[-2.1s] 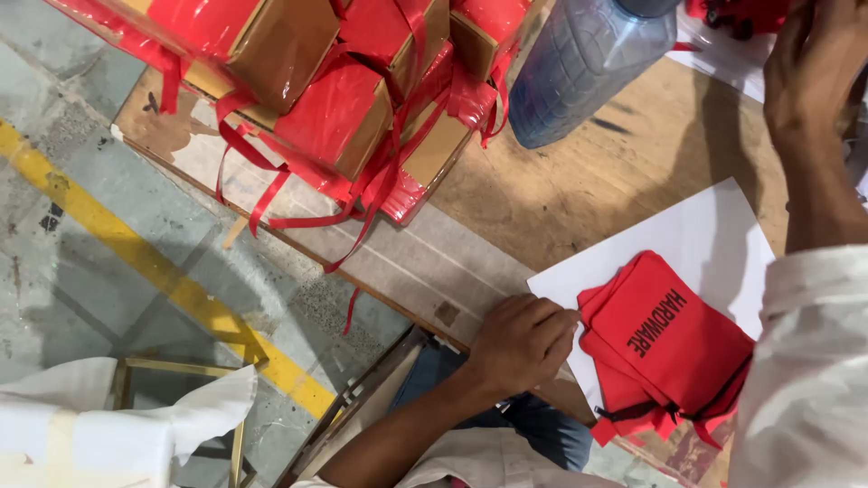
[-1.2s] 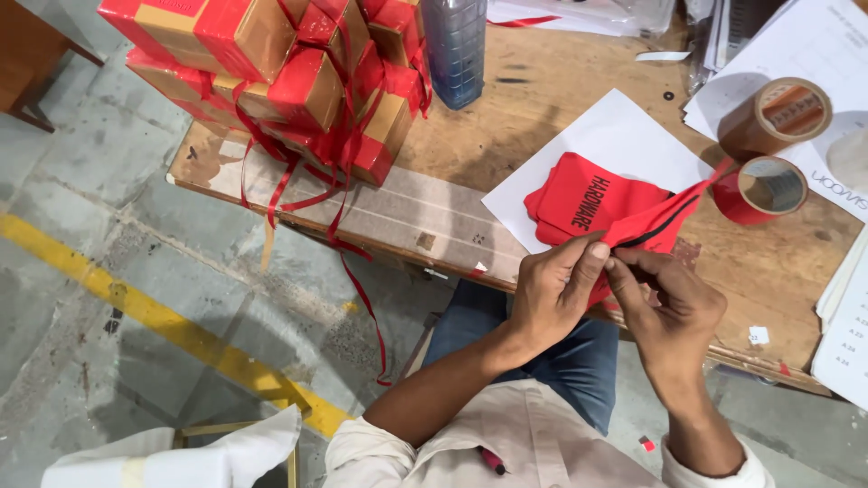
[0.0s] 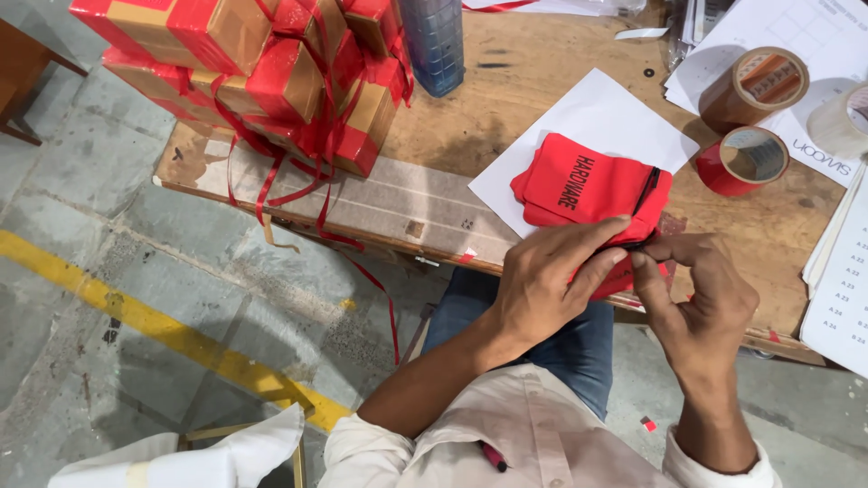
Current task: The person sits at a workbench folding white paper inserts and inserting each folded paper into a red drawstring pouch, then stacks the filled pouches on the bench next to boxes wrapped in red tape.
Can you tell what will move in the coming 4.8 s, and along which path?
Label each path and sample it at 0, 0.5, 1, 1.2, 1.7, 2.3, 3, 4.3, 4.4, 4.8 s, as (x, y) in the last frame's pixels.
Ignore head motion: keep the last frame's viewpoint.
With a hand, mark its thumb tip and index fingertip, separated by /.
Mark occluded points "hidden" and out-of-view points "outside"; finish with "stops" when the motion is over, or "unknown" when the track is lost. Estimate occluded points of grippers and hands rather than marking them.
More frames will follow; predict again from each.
red HARDWARE pouch: (624, 258) (620, 243) (617, 268) (605, 204) (586, 172) (614, 170) stops
clear tape roll: (842, 122) (842, 122) (842, 122) (842, 122) (842, 122) (842, 122) outside outside stops
brown tape roll: (755, 89) (755, 89) (755, 89) (755, 89) (755, 89) (755, 89) (755, 89) (809, 170) (809, 178) (792, 176)
red tape roll: (743, 160) (743, 160) (743, 160) (743, 160) (743, 160) (743, 160) (743, 160) (770, 226) stops
stack of SWOON assembly sheets: (807, 47) (807, 47) (807, 47) (807, 47) (807, 47) (807, 47) outside (674, 38) (628, 50) (595, 77)
left hand: (618, 253)/(616, 220) (598, 258)/(606, 235) (586, 256)/(589, 227) (602, 240)/(596, 199) (584, 301)/(575, 291) (638, 288)/(642, 281) (757, 53)/(779, 2) (619, 9)/(608, 6) (575, 23)/(566, 20) (548, 102)/(529, 43)
right hand: (639, 260)/(656, 257) (621, 263)/(630, 255) (647, 262)/(658, 274) (641, 209)/(646, 191) (640, 239)/(611, 200) (848, 249)/outside outside (801, 205)/(816, 182) (795, 218)/(813, 190) (838, 96)/(861, 79)

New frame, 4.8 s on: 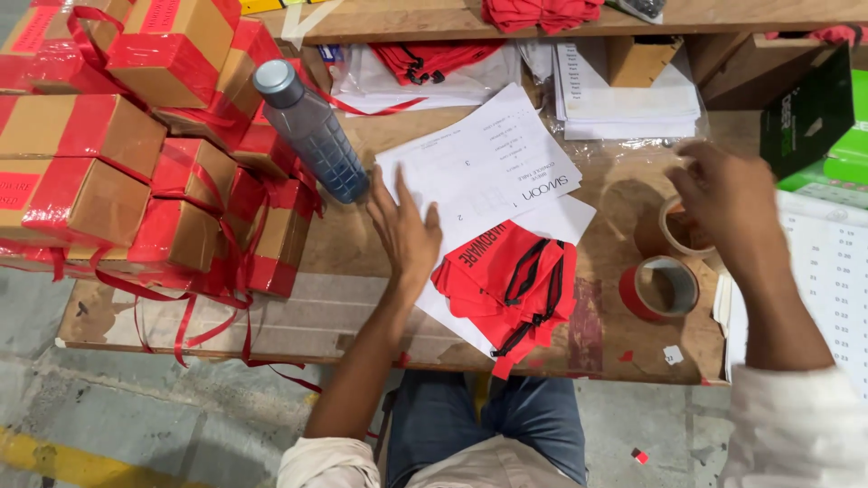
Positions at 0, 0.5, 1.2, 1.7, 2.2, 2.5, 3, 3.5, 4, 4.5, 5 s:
stack of SWOON assembly sheets: (477, 169) (456, 135) stops
left hand: (433, 207)/(399, 164) (481, 208)/(484, 188) (479, 208)/(481, 187) (479, 210)/(480, 189) (481, 211)/(481, 190) stops
right hand: (669, 172)/(683, 155) (588, 117)/(592, 86) (602, 110)/(585, 87) (584, 115)/(572, 88) (612, 87)/(602, 74) (591, 112)/(581, 81) (611, 88)/(599, 75) (601, 122)/(602, 78) (609, 112)/(603, 91) (585, 116)/(594, 89) (602, 107)/(599, 88)

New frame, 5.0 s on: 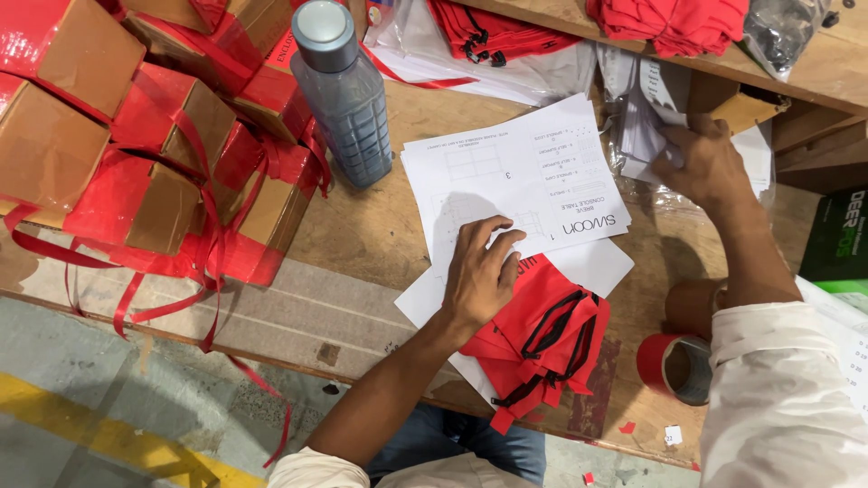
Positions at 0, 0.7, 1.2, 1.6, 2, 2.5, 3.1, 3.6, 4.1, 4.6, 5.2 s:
stack of care instruction sheets: hidden hidden hidden (661, 147) (668, 160) (675, 154) (716, 169) (697, 212) (711, 208) stops
left hand: (514, 256)/(519, 235) (511, 254)/(515, 232) (550, 247)/(559, 227) (632, 162)/(654, 137) (681, 121)/(693, 119) (681, 122)/(675, 125) (675, 119)/(672, 126) (632, 208)/(606, 177) (623, 218)/(628, 206) stops
right hand: (660, 159)/(662, 136) (639, 165)/(652, 135) (660, 171)/(666, 143) (678, 159)/(681, 143) (690, 158)/(689, 147) (701, 153)/(710, 132) (712, 243)/(718, 241) (684, 248)/(683, 215) (652, 247)/(649, 211) (653, 246)/(650, 214) (654, 245)/(656, 209)

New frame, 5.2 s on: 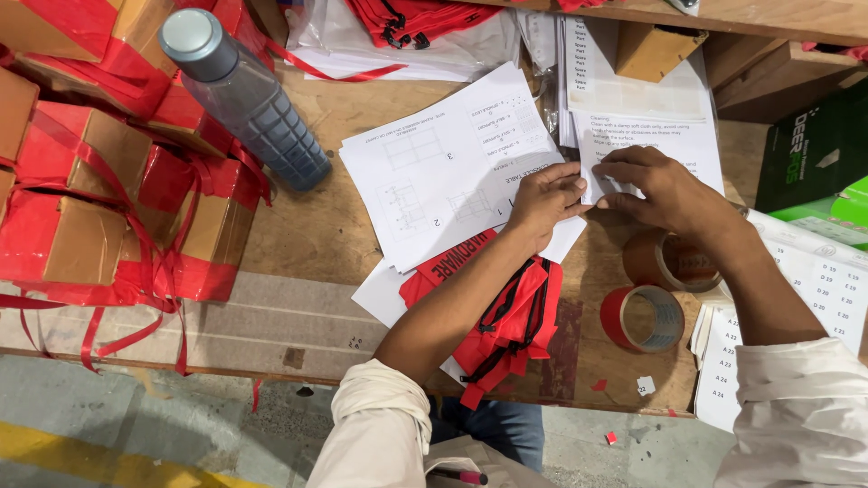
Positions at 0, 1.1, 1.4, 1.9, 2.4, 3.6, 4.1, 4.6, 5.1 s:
stack of SWOON assembly sheets: (450, 163) (450, 163) (450, 163) (450, 168) (434, 175) (412, 255) stops
stack of care instruction sheets: (648, 156) (630, 169) (612, 159) (611, 172) (610, 186) stops
white care instruction sheet: (651, 153) (625, 150) (647, 122) (679, 219) (712, 317) hidden hidden (708, 434) (537, 448)
SWOON assembly sheet: hidden hidden hidden hidden hidden hidden (420, 197) (438, 226) (525, 374)
left hand: (583, 185)/(585, 170) (588, 173)/(591, 167) (580, 170)/(582, 165) (491, 238)/(482, 215) (459, 227)/(458, 232) (472, 316)/(497, 279) (457, 241)/(464, 234) (419, 255)/(417, 243) (501, 433)/(517, 432)
right hand: (605, 204)/(601, 168) (636, 174)/(637, 163) (678, 164)/(697, 170) unknown

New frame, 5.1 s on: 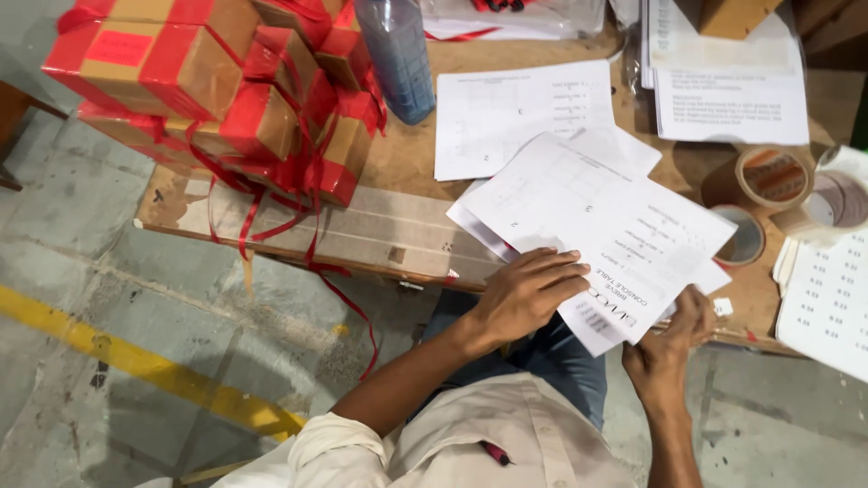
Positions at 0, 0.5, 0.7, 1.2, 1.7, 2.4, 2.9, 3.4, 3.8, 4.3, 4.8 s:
white care instruction sheet: (597, 325) (580, 334) (626, 345) hidden hidden hidden hidden hidden (483, 198) hidden hidden
SWOON assembly sheet: (597, 233) (590, 237) (615, 243) (571, 195) (469, 208) (466, 185) (448, 201) (445, 171) (469, 132) (537, 188) (526, 208)
left hand: (568, 288)/(584, 283) (558, 305)/(579, 298) (556, 307)/(588, 284) (447, 220)/(427, 132) (378, 231)/(352, 216) (355, 238)/(327, 232) (325, 241)/(311, 224) (345, 238)/(341, 218) (442, 238)/(455, 205) (379, 220)/(404, 209) (369, 208)/(396, 215)
right hand: (630, 330)/(608, 312) (675, 309)/(692, 295) (652, 307)/(665, 289) (638, 217)/(652, 205) (536, 218)/(550, 189) (542, 199)/(550, 187) (536, 197)/(543, 185) (532, 204)/(531, 195) (479, 266)/(468, 234) (645, 194)/(643, 181) (651, 190)/(658, 174)

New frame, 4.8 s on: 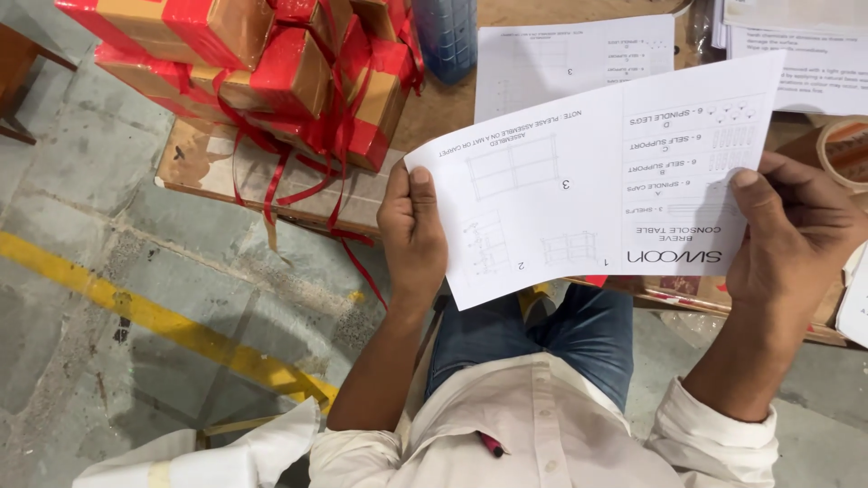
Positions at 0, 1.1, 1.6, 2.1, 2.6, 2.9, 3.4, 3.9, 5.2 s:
white care instruction sheet: hidden (559, 188) (571, 182) (577, 259) (545, 280) (538, 295) (525, 254) (620, 270) (628, 284)
SWOON assembly sheet: (597, 183) (556, 118) (577, 113) (647, 199) hidden hidden hidden hidden hidden
left hand: (421, 172)/(447, 181) (506, 207)/(532, 178) (525, 216)/(534, 168) (516, 209)/(523, 214) (533, 202)/(526, 147) (547, 232)/(570, 233) (512, 199)/(497, 188) (548, 249)/(552, 236) (571, 252)/(563, 239)
right hand: (747, 173)/(758, 155) (547, 272)/(539, 222) (547, 272)/(534, 233) (619, 242)/(658, 178) (605, 244)/(603, 241) (556, 256)/(569, 249) (584, 301)/(586, 288) (622, 293)/(631, 274) (682, 305)/(674, 285)

